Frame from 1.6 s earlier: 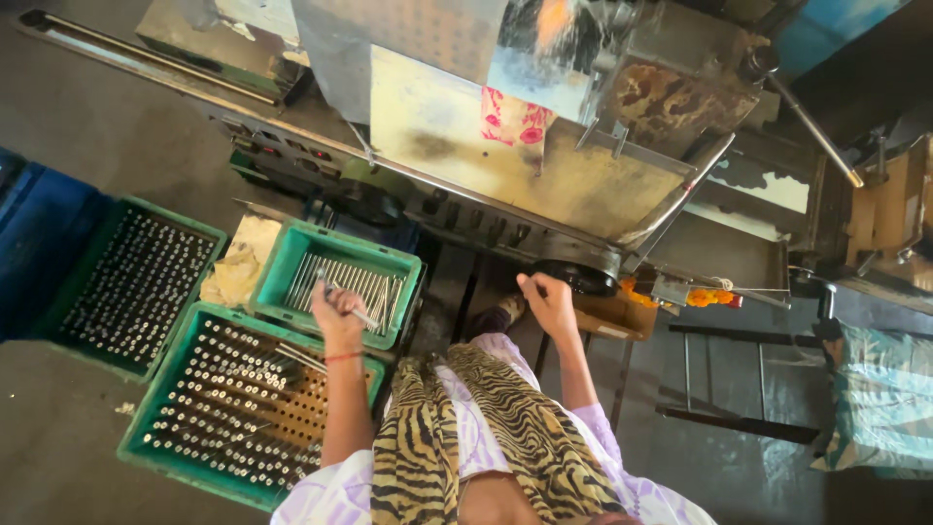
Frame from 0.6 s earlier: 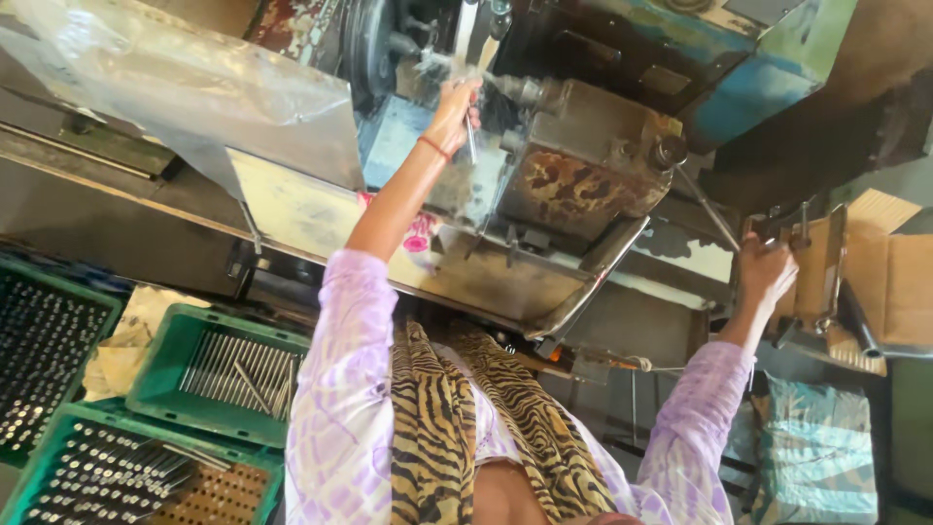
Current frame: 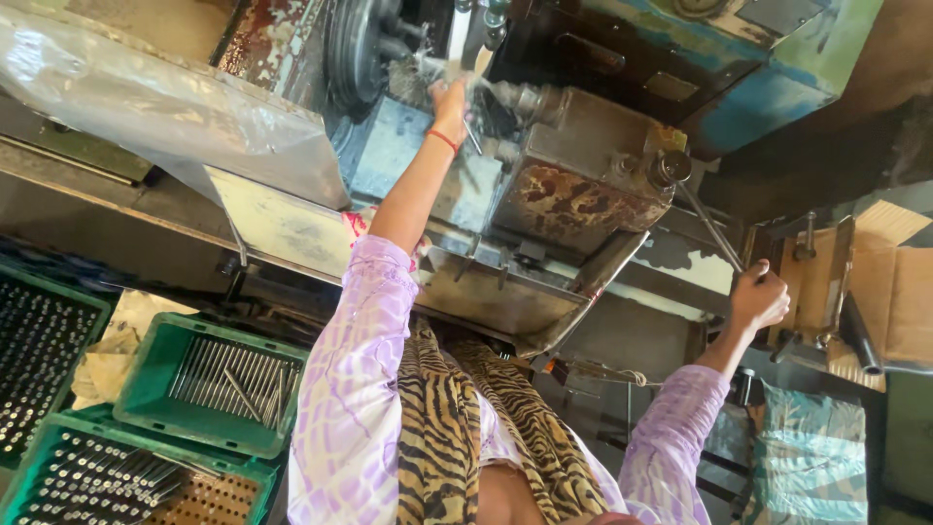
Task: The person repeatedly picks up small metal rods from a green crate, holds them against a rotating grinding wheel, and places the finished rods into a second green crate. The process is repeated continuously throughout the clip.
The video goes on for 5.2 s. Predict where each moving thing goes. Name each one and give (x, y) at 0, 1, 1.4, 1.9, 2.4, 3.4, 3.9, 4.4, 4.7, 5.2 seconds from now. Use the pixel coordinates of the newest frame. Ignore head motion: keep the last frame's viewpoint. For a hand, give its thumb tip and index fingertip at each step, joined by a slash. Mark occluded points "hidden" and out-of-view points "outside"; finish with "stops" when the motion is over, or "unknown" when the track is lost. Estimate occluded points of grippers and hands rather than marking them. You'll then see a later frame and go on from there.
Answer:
long steel tailstock lever: (710, 226) (710, 228) (708, 235) (711, 229) (713, 228) (711, 241) (720, 246) stops
small steel rod: (468, 128) (459, 125) (459, 115) (471, 89) (472, 83) (452, 76) (454, 74) (454, 74) hidden hidden
small steel rod: (455, 70) (455, 70) (455, 70) (465, 88) (462, 84) (440, 80) (440, 63) (335, 224) (285, 274) (205, 355)
metal ring clamp with pin: hidden hidden hidden (443, 55) (444, 61) (417, 63) (412, 63) (405, 62) hidden hidden
metal ring clamp with pin: (423, 60) (423, 60) (423, 60) (436, 55) (429, 58) (404, 68) (405, 23) (329, 201) (286, 264) (207, 349)
left hand: (469, 51)/(447, 55) (458, 55)/(444, 56) (458, 50)/(437, 42) (478, 44)/(460, 33) (473, 49)/(449, 40) (448, 42)/(412, 33) (435, 7)/(427, 14) (357, 206)/(351, 219) (311, 257)/(303, 272) (226, 330)/(221, 337)
right hand: (767, 249)/(761, 270) (770, 253)/(759, 274) (761, 260)/(751, 278) (777, 257)/(764, 276) (781, 259)/(767, 273) (765, 276)/(754, 295) (608, 356)/(613, 360) (576, 370)/(577, 375) (565, 363)/(568, 370) (578, 369)/(561, 368)

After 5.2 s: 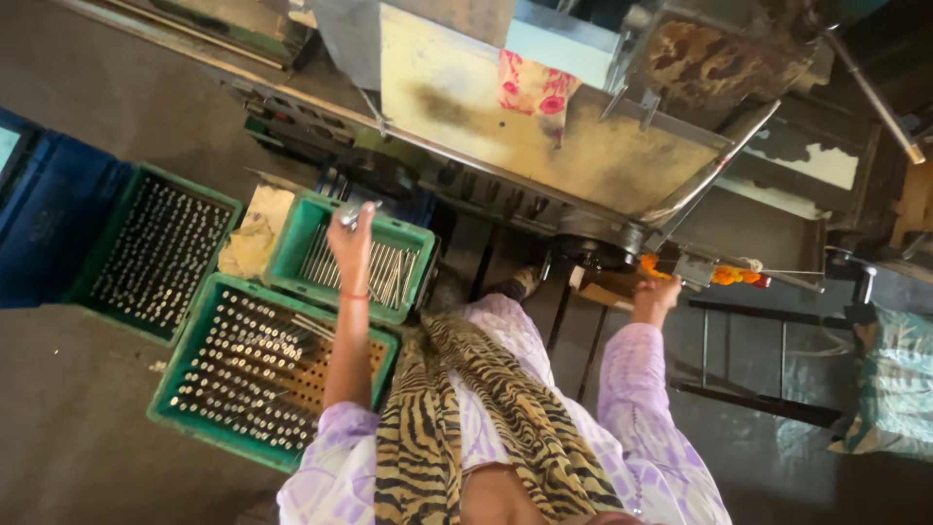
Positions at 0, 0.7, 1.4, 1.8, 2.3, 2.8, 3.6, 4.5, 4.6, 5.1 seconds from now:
small steel rod: (351, 222) (387, 186) (392, 235) (376, 240) (368, 237) (418, 230) hidden hidden hidden hidden
small steel rod: (313, 330) (313, 330) (313, 330) (313, 330) (313, 330) (313, 330) (320, 320) (444, 234) (444, 235) (462, 269)
metal ring clamp with pin: (351, 217) (387, 182) (392, 233) (376, 239) (367, 236) (399, 182) (505, 243) (459, 210) (457, 214) (475, 255)
left hand: (369, 199)/(363, 208) (411, 166)/(405, 176) (410, 209)/(399, 227) (391, 214)/(386, 240) (378, 206)/(377, 238) (426, 216)/(418, 220) (335, 297)/(339, 313) (458, 231)/(448, 198) (461, 231)/(457, 198) (487, 275)/(483, 252)
right hand: (689, 261)/(669, 262) (577, 234)/(569, 231) (431, 199)/(428, 217) (419, 209)/(416, 225) (395, 220)/(395, 219) (432, 184)/(430, 179) (531, 251)/(530, 246) (492, 219)/(487, 211) (493, 221)/(488, 213) (506, 235)/(501, 253)

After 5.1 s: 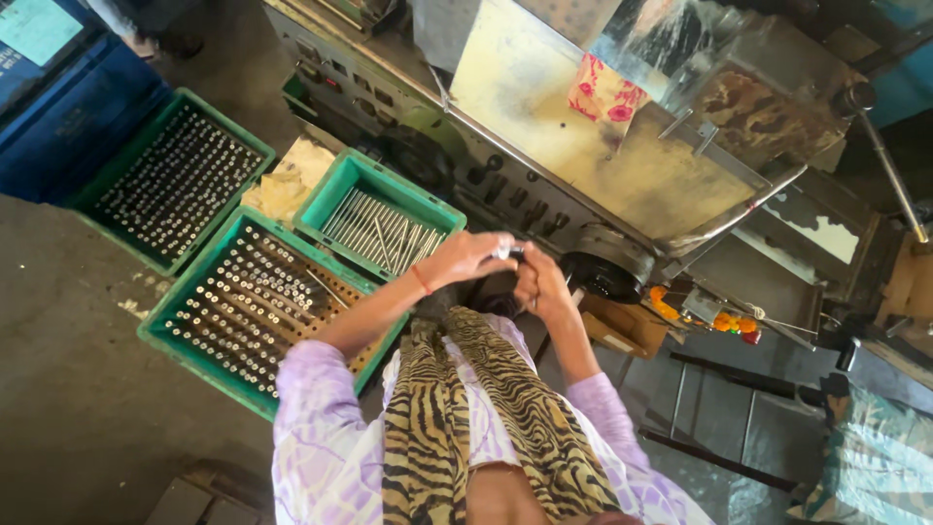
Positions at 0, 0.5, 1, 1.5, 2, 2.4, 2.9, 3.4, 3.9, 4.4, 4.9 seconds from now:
long steel tailstock lever: (892, 175) (892, 175) (892, 175) (892, 175) (892, 175) (892, 175) (892, 175) (884, 163) (868, 176) (862, 183) (859, 186)
small steel rod: (496, 254) (472, 257) (513, 240) (530, 258) (530, 250) (500, 258) (467, 155) (658, 50) (653, 49) stops
metal ring clamp with pin: (503, 248) (497, 222) (522, 226) (552, 222) (553, 219) (524, 221) (473, 146) hidden hidden hidden hidden
small dark hex key: hidden (523, 239) (553, 246) (577, 261) (585, 252) (552, 243) hidden hidden hidden hidden hidden
left hand: (512, 268)/(514, 245) (519, 229)/(512, 229) (551, 236)/(538, 232) (571, 232)/(564, 230) (579, 229)/(566, 230) (536, 222)/(533, 224) (491, 156)/(476, 141) outside/(668, 2) outside outside outside
right hand: (535, 237)/(526, 253) (523, 238)/(530, 237) (554, 247)/(556, 242) (572, 277)/(581, 286) (594, 261)/(601, 276) (553, 248)/(562, 266) (738, 208)/(739, 216) (926, 198)/(930, 212) (917, 213)/(891, 241) (914, 224)/(891, 247) (917, 222)/(897, 245)

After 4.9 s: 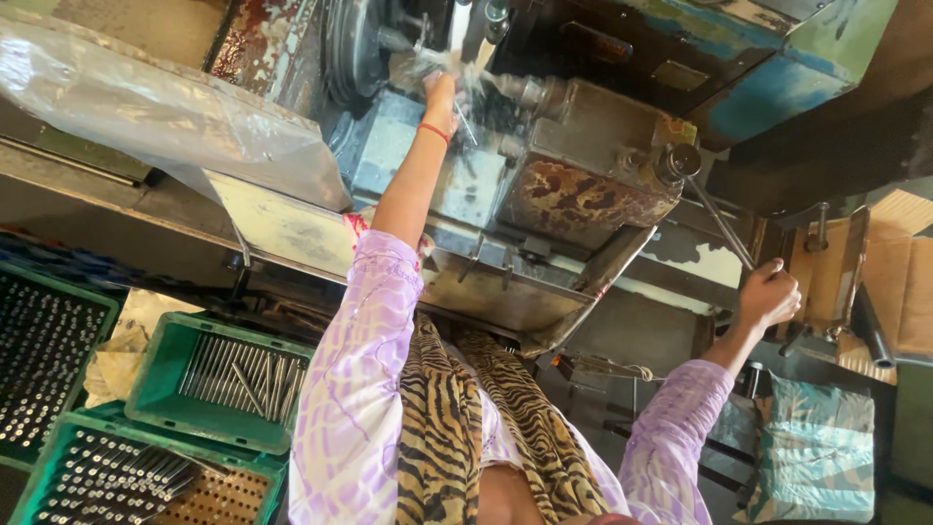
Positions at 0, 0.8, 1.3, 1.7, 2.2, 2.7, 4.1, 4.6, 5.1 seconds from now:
long steel tailstock lever: (720, 222) (719, 223) (720, 224) (720, 225) (712, 232) (711, 245) stops
small steel rod: (453, 66) (455, 87) (468, 71) (455, 84) (439, 73) (433, 45) (223, 374) (209, 382) (283, 378)
small steel rod: (462, 120) (469, 112) (479, 66) (465, 80) (452, 67) (458, 68) hidden hidden hidden
metal ring clamp with pin: (420, 52) (425, 64) (436, 43) (425, 57) (403, 63) (401, 10) (226, 367) (208, 380) (301, 315)
metal ring clamp with pin: hidden hidden (450, 39) (436, 56) (418, 54) hidden hidden hidden hidden
small dark hex key: hidden hidden hidden hidden hidden hidden (278, 342) (268, 358) hidden
left hand: (458, 59)/(455, 51) (468, 53)/(453, 47) (484, 42)/(456, 18) (468, 53)/(441, 35) (448, 42)/(413, 29) outside (246, 336)/(250, 361) (225, 339)/(241, 360) (302, 361)/(303, 350)
right hand: (785, 249)/(772, 270) (784, 249)/(770, 271) (790, 251)/(768, 276) (789, 254)/(772, 276) (764, 262)/(753, 278) (716, 350)/(686, 342) (278, 330)/(287, 343) (245, 361)/(249, 348) (357, 311)/(356, 302)

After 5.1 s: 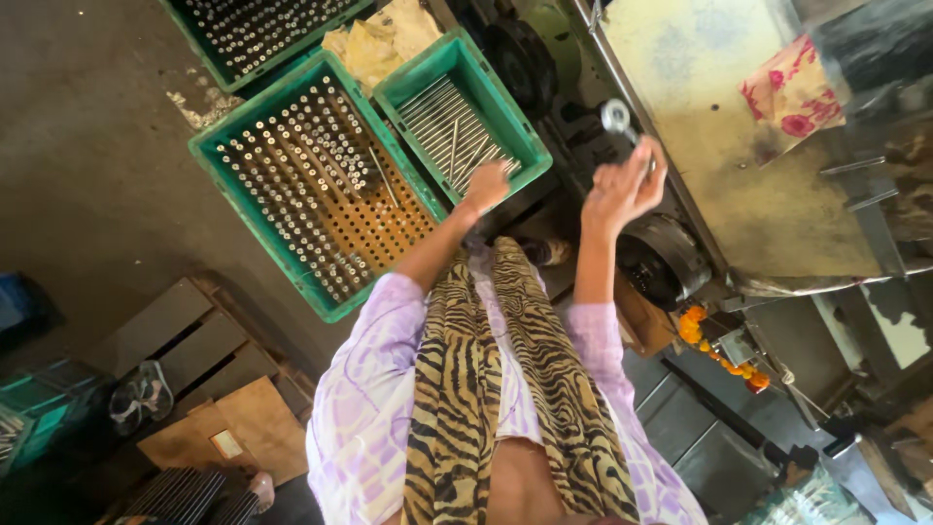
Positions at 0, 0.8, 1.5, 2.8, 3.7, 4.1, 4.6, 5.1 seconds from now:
small steel rod: (383, 176) (437, 142) (550, 174) (581, 205) (563, 220) (463, 197) (481, 169) (622, 137)
metal ring clamp with pin: (617, 117) (577, 181) (559, 163) (590, 192) (583, 200) (458, 160) (475, 133) (651, 83)
small dark hex key: hidden hidden hidden (610, 225) (596, 243) (582, 278) (637, 263) hidden
left hand: (512, 167)/(515, 159) (453, 147)/(451, 145) (571, 178)/(575, 156) (616, 211)/(612, 198) (606, 210)/(598, 204) (463, 138)/(459, 165) (473, 108)/(475, 135) (665, 68)/(650, 80)
right hand: (647, 151)/(643, 144) (599, 203)/(599, 197) (596, 194)/(592, 184) (616, 231)/(610, 229) (630, 242)/(601, 271) (576, 260)/(576, 278) (635, 244)/(630, 266) (806, 274)/(783, 291)

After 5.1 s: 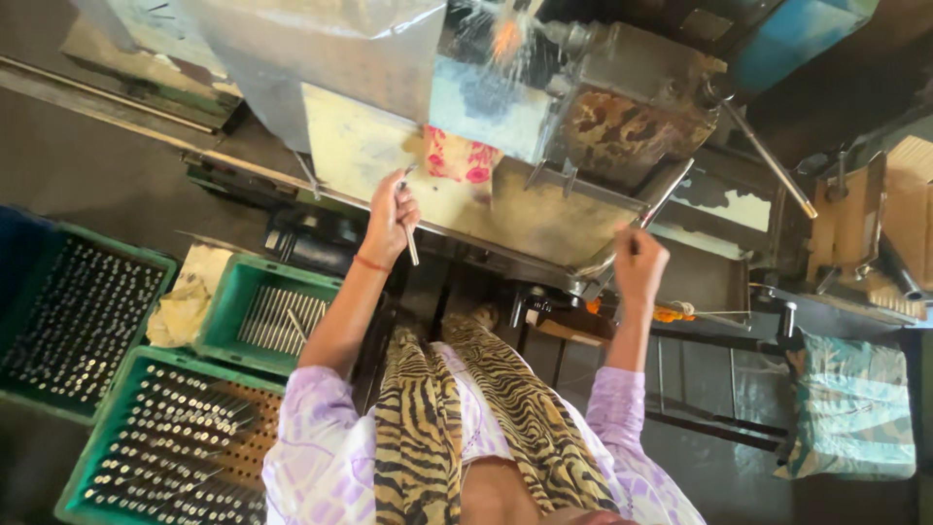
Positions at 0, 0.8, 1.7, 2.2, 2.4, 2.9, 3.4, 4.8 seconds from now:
long steel tailstock lever: (768, 157) (755, 149) (754, 161) (756, 160) (753, 160) (751, 164) (753, 161) (765, 181)
small steel rod: hidden hidden (511, 24) (511, 24) (511, 24) (511, 24) (507, 13) (494, 37)
small steel rod: (408, 233) (517, 83) (512, 78) (513, 80) (511, 77) (513, 68) (516, 52) (509, 25)
metal ring clamp with pin: (401, 182) (502, 37) hidden hidden hidden hidden hidden (473, 12)
metal ring clamp with pin: hidden hidden hidden hidden (473, 13) (473, 13) outside (464, 22)
left hand: (400, 167)/(399, 180) (529, 7)/(513, 16) (510, 5)/(488, 8) (510, 11)/(500, 10) (511, 10)/(502, 13) (516, 5)/outside (530, 10)/outside outside
right hand: (619, 225)/(621, 245) (808, 163)/(807, 178) (818, 181)/(802, 207) (817, 180)/(802, 206) (817, 177)/(802, 203) (811, 181)/(792, 208) (818, 179)/(801, 204) (817, 226)/(795, 242)

